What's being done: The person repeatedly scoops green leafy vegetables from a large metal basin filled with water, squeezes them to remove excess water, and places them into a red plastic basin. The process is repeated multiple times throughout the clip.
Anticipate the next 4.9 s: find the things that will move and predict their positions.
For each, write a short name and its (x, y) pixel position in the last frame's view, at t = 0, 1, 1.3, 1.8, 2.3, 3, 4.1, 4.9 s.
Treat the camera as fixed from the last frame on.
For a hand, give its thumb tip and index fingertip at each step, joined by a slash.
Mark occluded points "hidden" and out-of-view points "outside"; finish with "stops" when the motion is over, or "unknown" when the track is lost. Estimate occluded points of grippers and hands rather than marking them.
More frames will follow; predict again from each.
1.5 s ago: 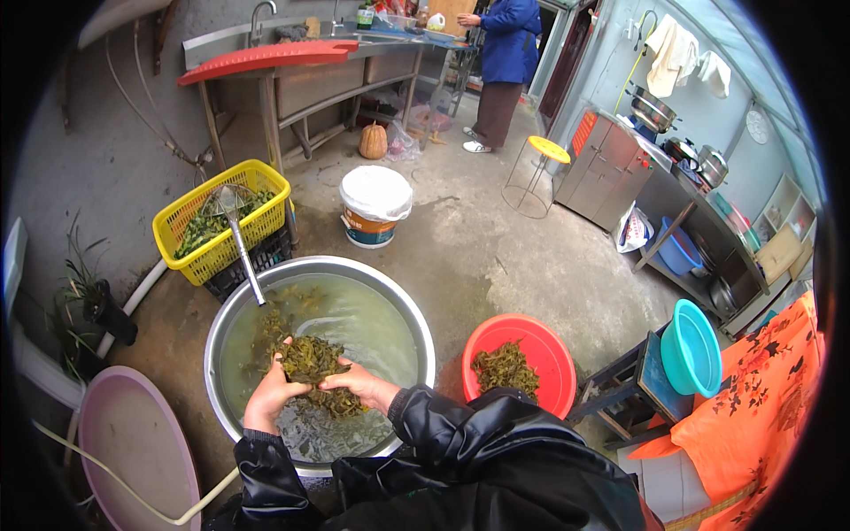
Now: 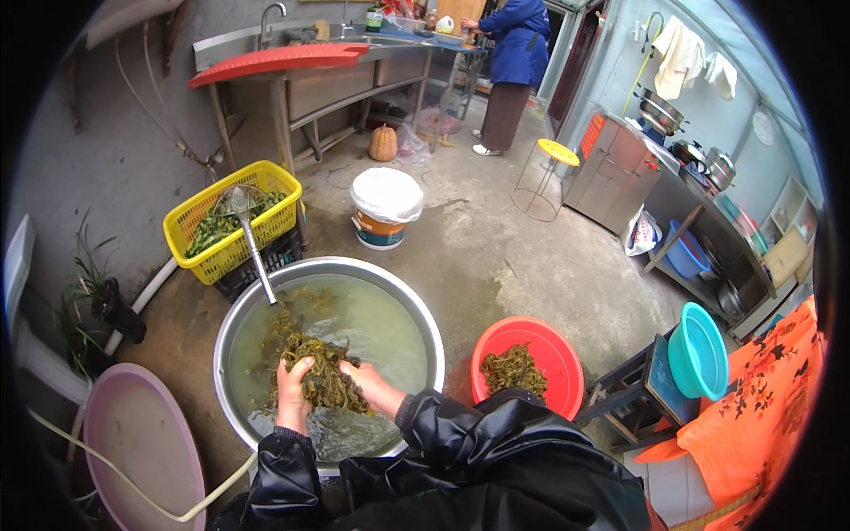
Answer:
bunch of wet leafy greens: (323, 376) (320, 367) (332, 369) (330, 358) (310, 380) (324, 388) (330, 372) (326, 374)
left hand: (308, 359)/(302, 344) (296, 358)/(298, 344) (306, 356)/(312, 342) (302, 342)/(314, 334) (302, 360)/(310, 356) (314, 368)/(330, 362) (307, 370)/(306, 330) (295, 355)/(312, 346)
right hand: (337, 363)/(336, 373) (336, 354)/(339, 343) (351, 347)/(332, 353) (342, 348)/(339, 325) (326, 385)/(313, 370) (332, 397)/(322, 374) (344, 348)/(331, 356) (342, 351)/(349, 364)

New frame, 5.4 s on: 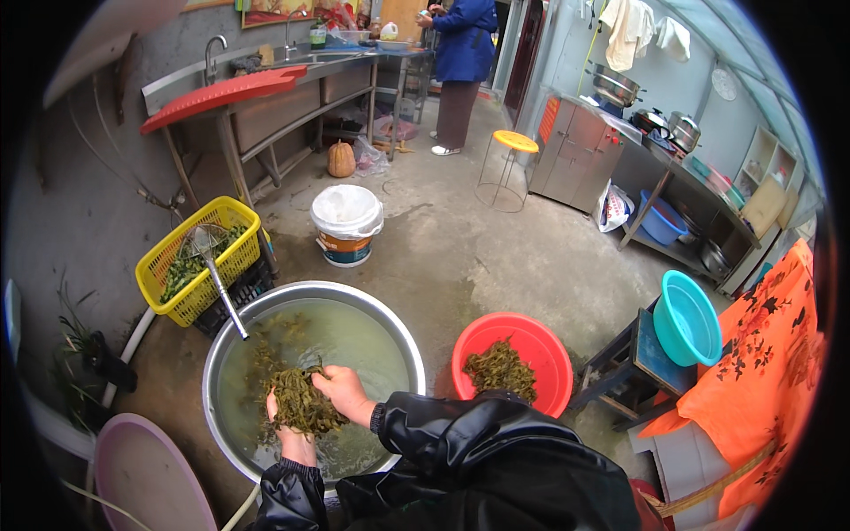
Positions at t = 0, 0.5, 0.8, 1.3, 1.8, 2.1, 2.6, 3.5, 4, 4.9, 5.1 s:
bunch of wet leafy greens: (304, 400) (302, 398) (302, 398) (293, 398) (288, 398) (288, 398) (290, 396) (301, 367) (377, 300) (499, 374) (499, 374)
left hand: (271, 388)/(286, 376) (270, 385)/(284, 372) (270, 387)/(283, 374) (265, 392)/(278, 377) (262, 396)/(277, 376) (260, 396)/(277, 374) (262, 394)/(277, 376) (256, 370)/(279, 356) (264, 406)/(264, 406) (265, 445)/(262, 442) (260, 447)/(258, 447)
right hand: (315, 376)/(321, 381) (314, 372)/(320, 377) (314, 374)/(319, 376) (302, 386)/(299, 367) (292, 407)/(298, 376) (294, 400)/(300, 376) (299, 394)/(303, 376) (327, 341)/(325, 351) (401, 270)/(392, 268) (530, 377)/(539, 366) (524, 384)/(530, 376)

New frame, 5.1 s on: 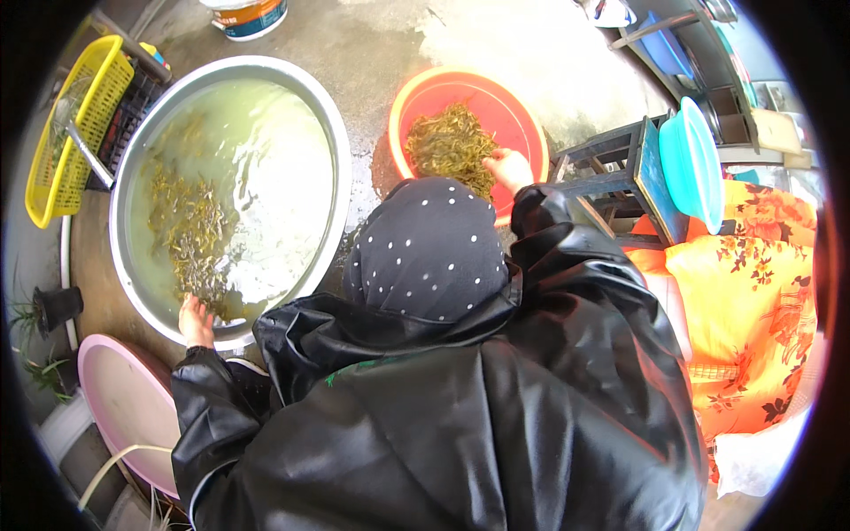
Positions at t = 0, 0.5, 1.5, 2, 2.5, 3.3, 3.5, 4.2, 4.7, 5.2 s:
large bunch of wet leafy greens: hidden hidden (193, 228) (215, 224) (175, 225) (216, 234) (221, 234) (216, 267) (226, 243) (183, 233)
left hand: (189, 296)/(189, 294) (187, 299)/(184, 306) (216, 230)/(208, 239) (187, 223)/(182, 224) (120, 261)/(124, 254) (225, 283)/(192, 268) (237, 284)/(220, 269) (199, 279)/(173, 279) (209, 254)/(199, 244) (145, 246)/(131, 235)
right hand: (486, 162)/(494, 153) (435, 125)/(433, 116) (230, 186)/(256, 190) (219, 190)/(226, 187) (185, 141)/(201, 129) (247, 223)/(270, 187) (255, 241)/(269, 199) (254, 212)/(285, 192) (246, 227)/(248, 236) (205, 202)/(211, 206)

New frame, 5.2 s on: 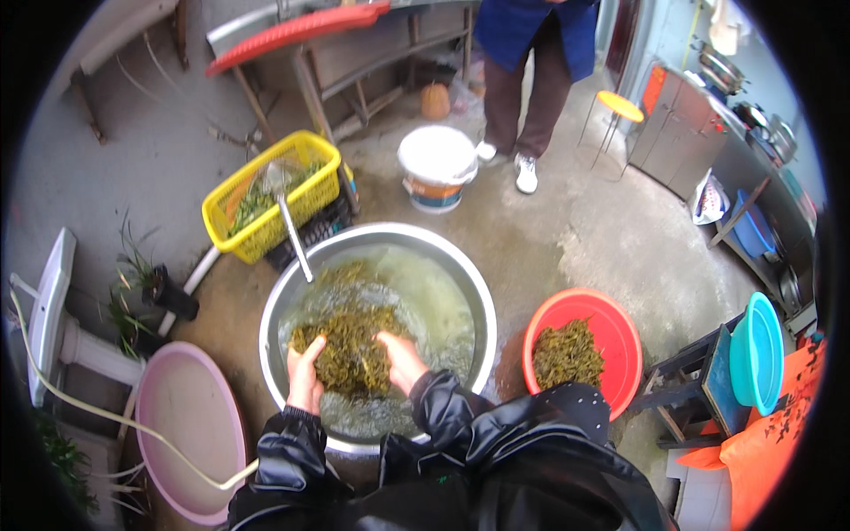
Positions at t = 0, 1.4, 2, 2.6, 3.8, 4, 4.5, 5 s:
large bunch of wet leafy greens: (349, 348) (359, 351) (369, 347) (372, 337) (364, 341) (357, 357) (367, 353) (365, 360)
left hand: (323, 340)/(309, 323) (327, 347)/(313, 316) (361, 340)/(349, 308) (318, 325)/(305, 311) (313, 323)/(355, 310) (313, 348)/(347, 336) (317, 348)/(337, 338) (314, 347)/(343, 344)
right hand: (377, 336)/(378, 341) (359, 361)/(364, 348) (345, 368)/(344, 350) (379, 325)/(381, 323) (385, 333)/(377, 339) (371, 351)/(367, 351) (379, 332)/(380, 342) (387, 334)/(364, 338)

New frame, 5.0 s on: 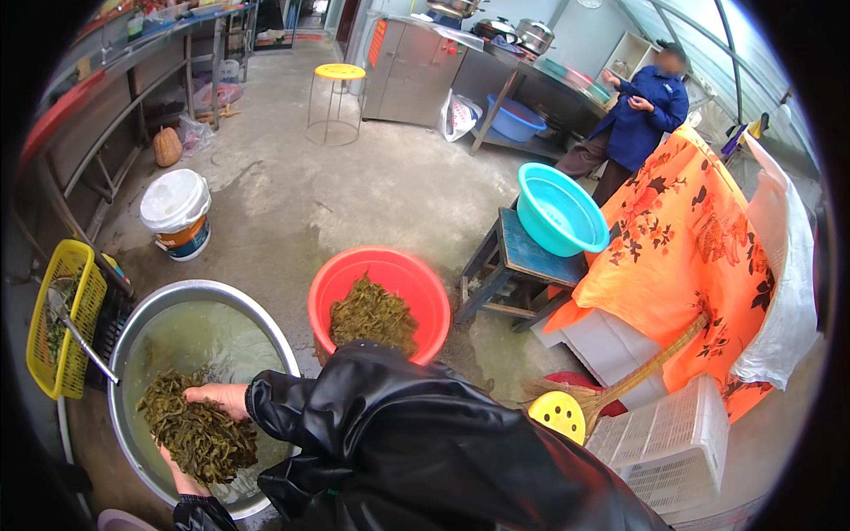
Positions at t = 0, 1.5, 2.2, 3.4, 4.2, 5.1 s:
large bunch of wet leafy greens: (199, 427) (179, 384) (196, 356) (186, 411) (166, 371) (171, 367)
left hand: (157, 442)/(177, 425) (199, 433)/(202, 425) (169, 409)/(200, 392) (193, 434)/(196, 416) (152, 379)/(116, 359) (155, 414)/(159, 403)
right hand: (189, 393)/(181, 409) (184, 342)/(172, 369) (208, 306)/(196, 317) (194, 407)/(185, 386) (179, 359)/(162, 369) (213, 411)/(218, 402)

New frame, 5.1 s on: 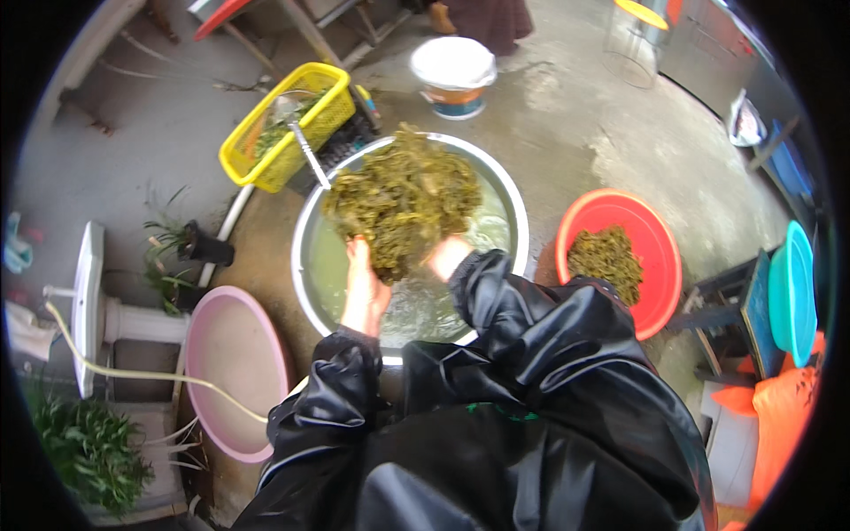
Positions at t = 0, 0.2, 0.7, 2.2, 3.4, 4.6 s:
large bunch of wet leafy greens: (402, 202) (392, 211) (376, 233) (382, 228) (613, 252) hidden
left hand: (358, 234)/(367, 226) (354, 239)/(375, 225) (353, 255)/(337, 236) (366, 245)/(358, 240) (458, 232)/(456, 222) (384, 279)/(391, 303)
right hand: (421, 260)/(429, 254) (410, 265)/(418, 255) (387, 269)/(392, 259) (402, 256)/(397, 246) (619, 275)/(623, 281) (449, 223)/(463, 240)

